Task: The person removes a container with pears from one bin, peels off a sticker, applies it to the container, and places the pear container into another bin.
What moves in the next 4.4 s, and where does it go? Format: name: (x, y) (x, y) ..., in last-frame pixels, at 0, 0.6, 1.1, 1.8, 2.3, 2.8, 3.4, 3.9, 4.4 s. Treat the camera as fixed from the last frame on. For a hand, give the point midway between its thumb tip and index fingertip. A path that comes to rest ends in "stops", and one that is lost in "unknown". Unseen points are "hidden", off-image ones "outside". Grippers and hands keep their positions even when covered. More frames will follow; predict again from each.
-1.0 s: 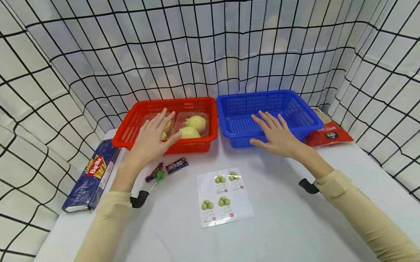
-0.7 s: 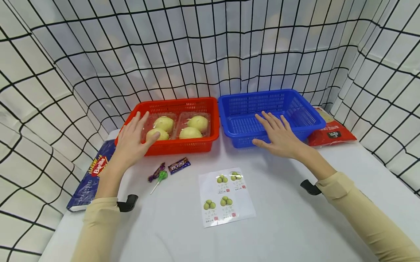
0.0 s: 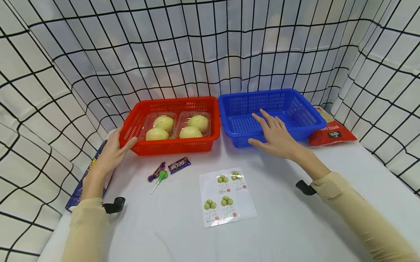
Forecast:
clear plastic container of pears: (194, 126) (194, 126) (194, 126) (191, 128) (192, 127) (192, 127) (191, 126) (191, 120) (189, 113)
right hand: (242, 128) (210, 119) (183, 117) (172, 118) (170, 123) (171, 122) (174, 115) (172, 107) (169, 99)

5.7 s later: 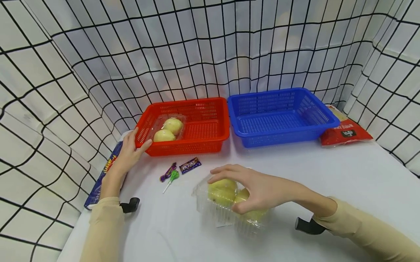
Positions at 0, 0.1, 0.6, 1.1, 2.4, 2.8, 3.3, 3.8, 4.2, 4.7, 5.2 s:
clear plastic container of pears: (234, 202) (232, 205) (233, 213) (232, 211) stops
left hand: (136, 134) (136, 133) (137, 133) (137, 133) (163, 132) (186, 148) (201, 185) (203, 188) stops
right hand: (213, 193) (213, 200) (213, 218) (213, 217) (226, 180) (234, 164) (236, 169) (238, 175) (239, 173) (239, 171) (241, 168)

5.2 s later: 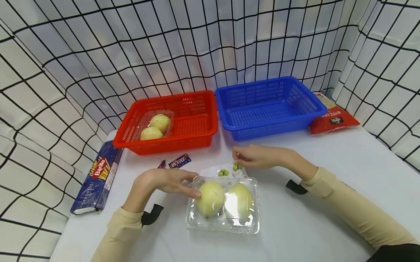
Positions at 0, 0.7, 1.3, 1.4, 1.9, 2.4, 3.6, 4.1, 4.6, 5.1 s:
clear plastic container of pears: (224, 204) (224, 204) (224, 204) (224, 204) (224, 204) (224, 204) (224, 204) (221, 202) (231, 199) (249, 192)
pear label sticker: (239, 170) (239, 172) (233, 184) (235, 183) (235, 184) (234, 183) (235, 182) hidden hidden hidden
right hand: (230, 163) (227, 167) (223, 175) (223, 175) (219, 178) (216, 179) (225, 176) (193, 211) (206, 204) (225, 192)

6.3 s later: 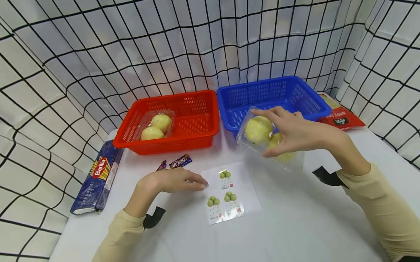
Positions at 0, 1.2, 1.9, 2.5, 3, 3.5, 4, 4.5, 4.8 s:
clear plastic container of pears: (270, 140) (286, 101) (284, 110) stops
left hand: (198, 187) (196, 191) (195, 191) (191, 178) (126, 129) (122, 135) stops
right hand: (249, 134) (268, 85) (270, 98) (270, 100) (270, 100) (262, 97) (169, 102) (136, 122) (129, 127)

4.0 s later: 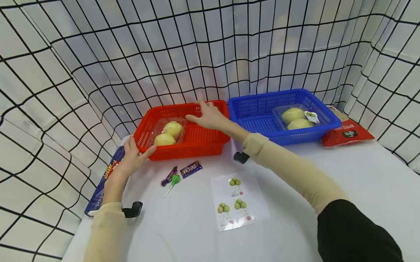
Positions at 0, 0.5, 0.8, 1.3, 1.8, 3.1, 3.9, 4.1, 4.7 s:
clear plastic container of pears: (169, 134) (168, 134) (168, 133) (170, 131) (172, 131) (200, 125) (234, 191) (238, 207) (245, 216)
right hand: (184, 109) (151, 128) (144, 132) (146, 134) (150, 134) (182, 122) (223, 202) (229, 220) (232, 229)

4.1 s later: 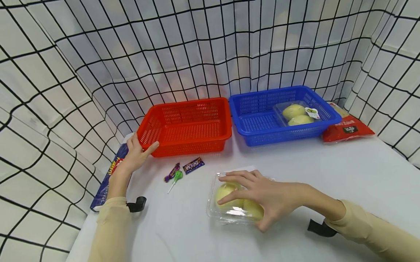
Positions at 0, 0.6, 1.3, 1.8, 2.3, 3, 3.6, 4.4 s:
clear plastic container of pears: (240, 202) (247, 210) (251, 208) stops
pear label sticker: (238, 178) (238, 178) (238, 178) (238, 178) (238, 178) (241, 176) (245, 170) (261, 153)
left hand: (142, 137) (141, 137) (145, 136) (197, 159) (220, 187) stops
right hand: (231, 213) (235, 222) (222, 174) (227, 169) (229, 175) (230, 173) (236, 164) (248, 153)

